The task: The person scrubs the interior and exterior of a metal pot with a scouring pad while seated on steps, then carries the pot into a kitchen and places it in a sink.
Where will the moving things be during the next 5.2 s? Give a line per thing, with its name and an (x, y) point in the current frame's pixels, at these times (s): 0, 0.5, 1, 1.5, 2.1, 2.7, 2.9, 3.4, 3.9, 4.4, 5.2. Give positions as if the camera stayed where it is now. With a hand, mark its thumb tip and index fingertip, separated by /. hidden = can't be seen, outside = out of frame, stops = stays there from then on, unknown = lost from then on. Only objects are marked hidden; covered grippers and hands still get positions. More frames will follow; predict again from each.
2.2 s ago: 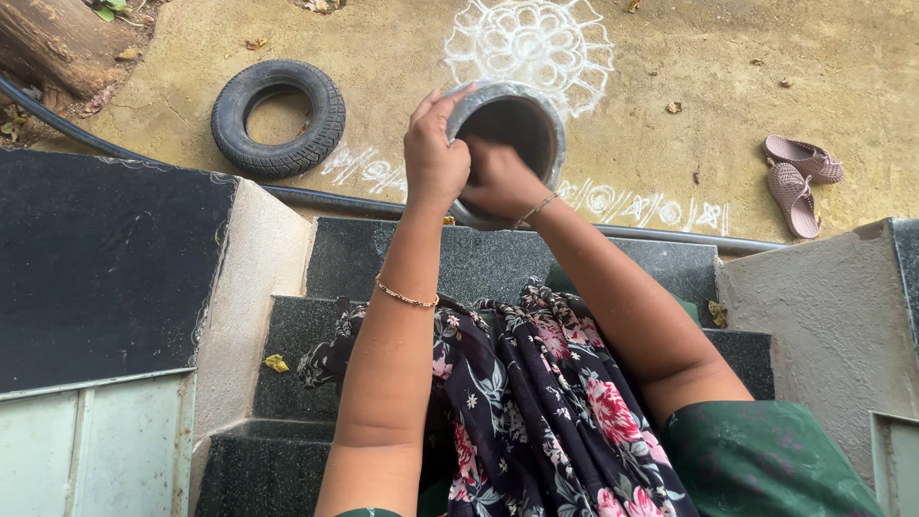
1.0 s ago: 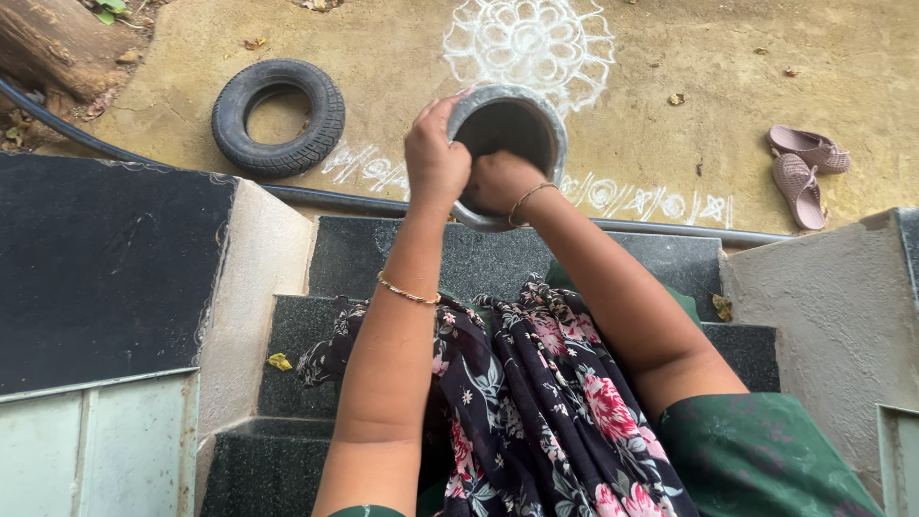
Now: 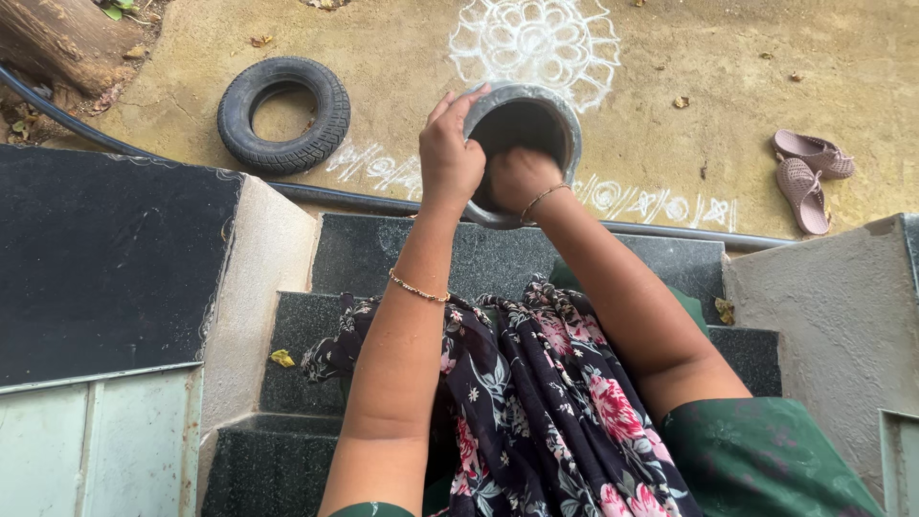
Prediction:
round metal pot: (517, 152) (518, 149) (515, 148) (510, 137) (484, 126) (460, 111) (472, 125) (454, 143) (447, 141) (453, 136) (446, 144)
left hand: (464, 140)/(483, 86) (461, 141)/(480, 85) (457, 139)/(480, 83) (454, 127)/(480, 71) (435, 120)/(462, 67) (407, 114)/(424, 52) (430, 120)/(450, 68) (413, 133)/(426, 88) (422, 125)/(437, 83) stops
right hand: (487, 183)/(500, 181) (500, 170)/(503, 171) (493, 153)/(491, 142) (503, 156)/(510, 163) (486, 177)/(500, 171) (465, 173)/(465, 167) (467, 170)/(476, 162) (468, 196)/(456, 186) (456, 206)/(443, 191) (422, 201)/(428, 180) (465, 204)/(449, 187)

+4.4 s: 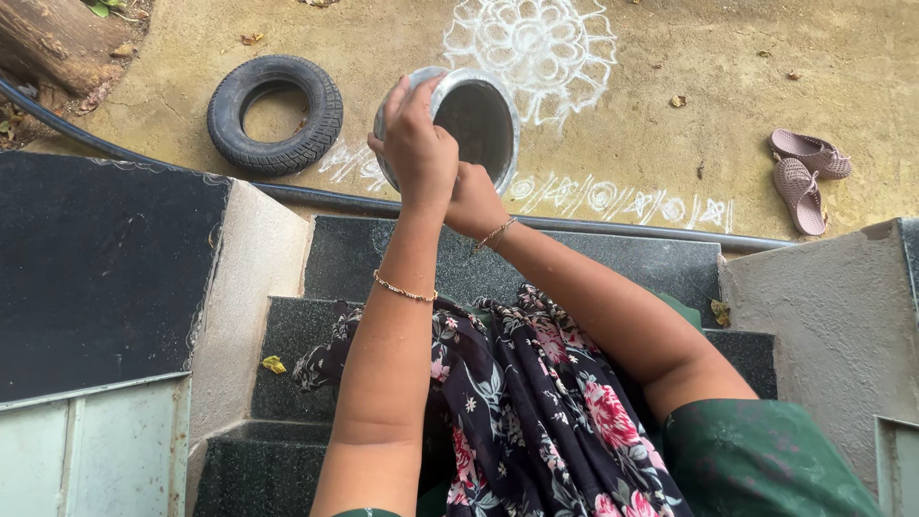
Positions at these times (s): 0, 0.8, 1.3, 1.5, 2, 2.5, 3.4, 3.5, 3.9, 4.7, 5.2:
round metal pot: (452, 136) (445, 144) (439, 141) (429, 122) (437, 120) (453, 113) (448, 124) (443, 113) (445, 114) (460, 131) (465, 144)
dark scouring pad: hidden hidden hidden (421, 180) (427, 183) (453, 163) (431, 189) (428, 182) hidden hidden (483, 156)
left hand: (427, 126)/(441, 85) (427, 122)/(439, 88) (415, 122)/(426, 84) (377, 119)/(379, 73) (387, 125)/(381, 80) (400, 116)/(406, 53) (395, 121)/(395, 75) (388, 125)/(384, 78) (399, 111)/(399, 55) (429, 134)/(438, 84) (415, 135)/(430, 84)
right hand: (421, 202)/(426, 180) (463, 205)/(447, 188) (430, 223)/(430, 192) (432, 195)/(421, 175) (417, 199)/(418, 168) (467, 172)/(451, 158) (420, 205)/(428, 175) (417, 195)/(420, 162) (466, 169)/(456, 159) (465, 196)/(456, 179) (494, 176)/(477, 171)

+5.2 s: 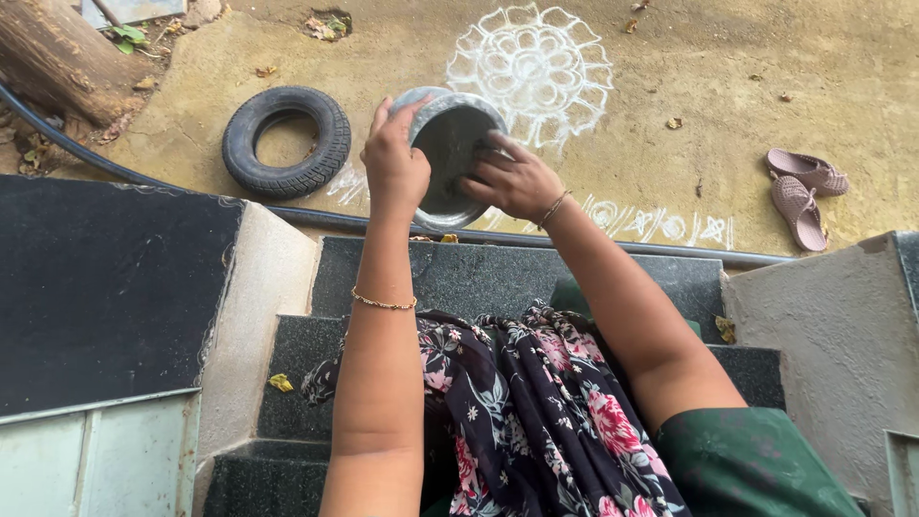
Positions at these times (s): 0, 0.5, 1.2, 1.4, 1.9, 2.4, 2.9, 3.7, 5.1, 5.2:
round metal pot: (451, 157) (441, 131) (455, 135) (451, 143) (449, 158) (480, 175) (487, 173) (465, 163) (492, 159) (494, 154)
dark scouring pad: (470, 167) (436, 183) (447, 185) (457, 182) hidden hidden hidden hidden hidden hidden
left hand: (402, 149)/(415, 100) (385, 142)/(385, 85) (403, 151)/(408, 90) (398, 141)/(407, 81) (413, 150)/(420, 101) (429, 159)/(444, 123) (435, 156)/(447, 117) (413, 145)/(422, 109) (433, 148)/(445, 105) (437, 147)/(446, 101)
right hand: (481, 186)/(464, 182) (447, 201)/(425, 183) (463, 199)/(440, 194) (476, 192)/(454, 185) (478, 202)/(471, 197) (467, 242)/(465, 231) (452, 194)/(455, 170) (450, 186)/(452, 172) (480, 184)/(484, 190) (490, 168)/(496, 178)

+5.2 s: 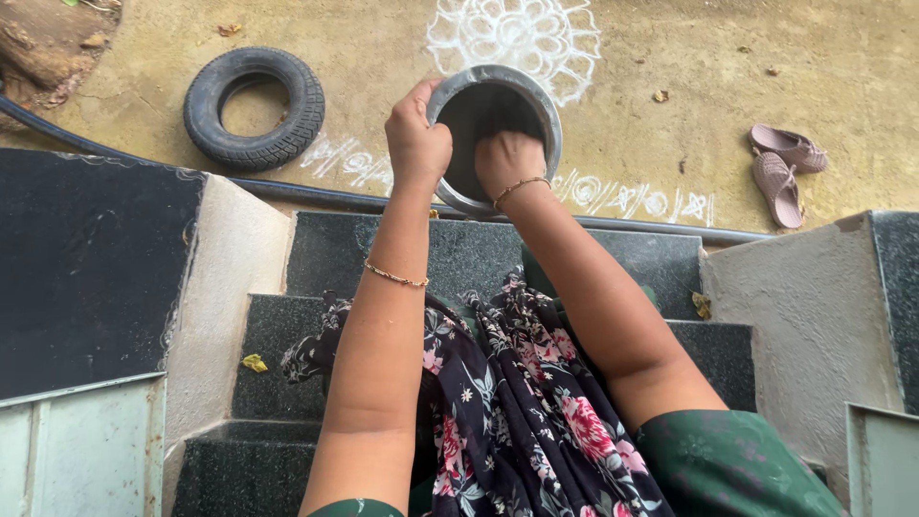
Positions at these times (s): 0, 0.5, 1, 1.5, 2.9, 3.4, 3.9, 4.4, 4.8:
round metal pot: (492, 141) (502, 149) (501, 154) (493, 152) (507, 173) (495, 159) (473, 143) (463, 145) (442, 134)
left hand: (434, 130)/(445, 81) (442, 136)/(455, 91) (443, 140)/(456, 98) (435, 140)/(445, 98) (454, 150)/(469, 113) (439, 144)/(452, 104) (422, 134)/(445, 94) (418, 130)/(434, 91) (427, 130)/(437, 85)
right hand: (486, 154)/(493, 164) (489, 164)/(490, 171) (493, 164)/(495, 174) (484, 163)/(489, 175) (488, 151)/(487, 156) (479, 160)/(480, 152) (474, 182)/(484, 190) (455, 203)/(445, 189) (428, 216)/(422, 189)

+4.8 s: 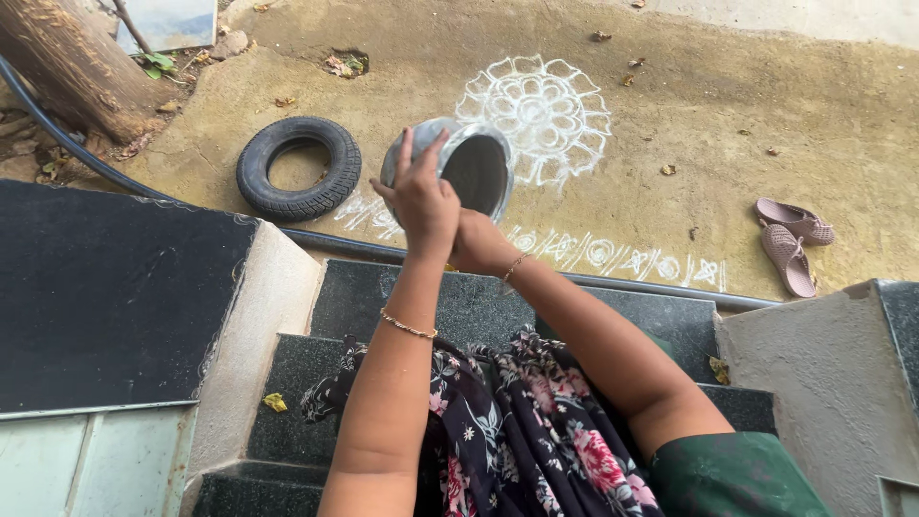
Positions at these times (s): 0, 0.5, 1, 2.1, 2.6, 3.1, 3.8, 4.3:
round metal pot: (452, 180) (474, 173) (469, 161) (471, 166) (497, 179) (481, 177) (475, 174) (465, 171)
dark scouring pad: hidden hidden (493, 168) (464, 223) hidden hidden hidden hidden
left hand: (439, 176)/(449, 137) (450, 180)/(451, 130) (426, 169)/(428, 121) (428, 167)/(441, 121) (458, 178)/(471, 138) (444, 170)/(451, 129) (452, 171)/(462, 130) (442, 170)/(450, 127)
right hand: (438, 253)/(433, 228) (442, 234)/(447, 209) (492, 204)/(477, 197) (458, 246)/(452, 209) (451, 244)/(461, 229) (463, 237)/(465, 222) (456, 235)/(457, 214) (479, 234)/(475, 226)

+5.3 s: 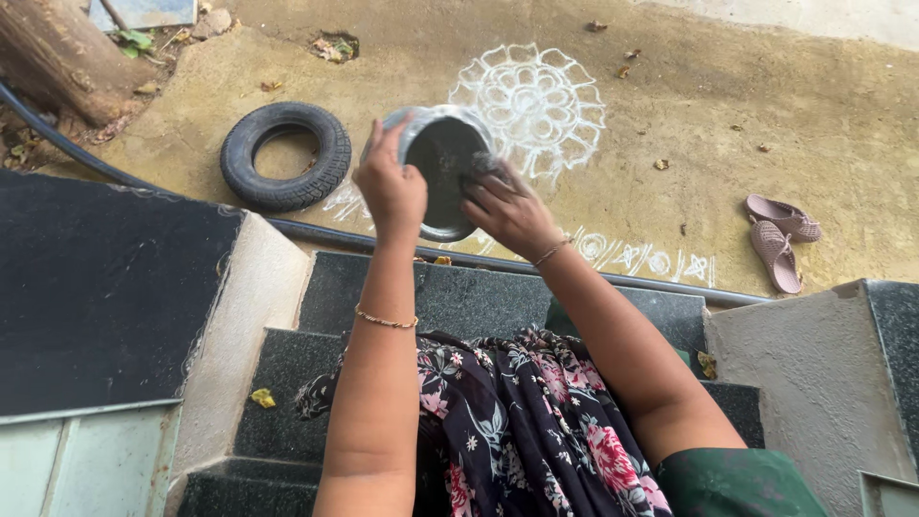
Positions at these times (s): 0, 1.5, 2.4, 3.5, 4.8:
round metal pot: (435, 172) (450, 171) (436, 166) (457, 177) (440, 187)
left hand: (401, 165)/(407, 119) (435, 166)/(463, 135) (387, 168)/(391, 115) (425, 175)/(430, 130) (405, 173)/(416, 130)
right hand: (476, 212)/(467, 204) (477, 191)/(467, 174) (472, 211)/(456, 203) (432, 240)/(431, 217) (440, 252)/(441, 237)

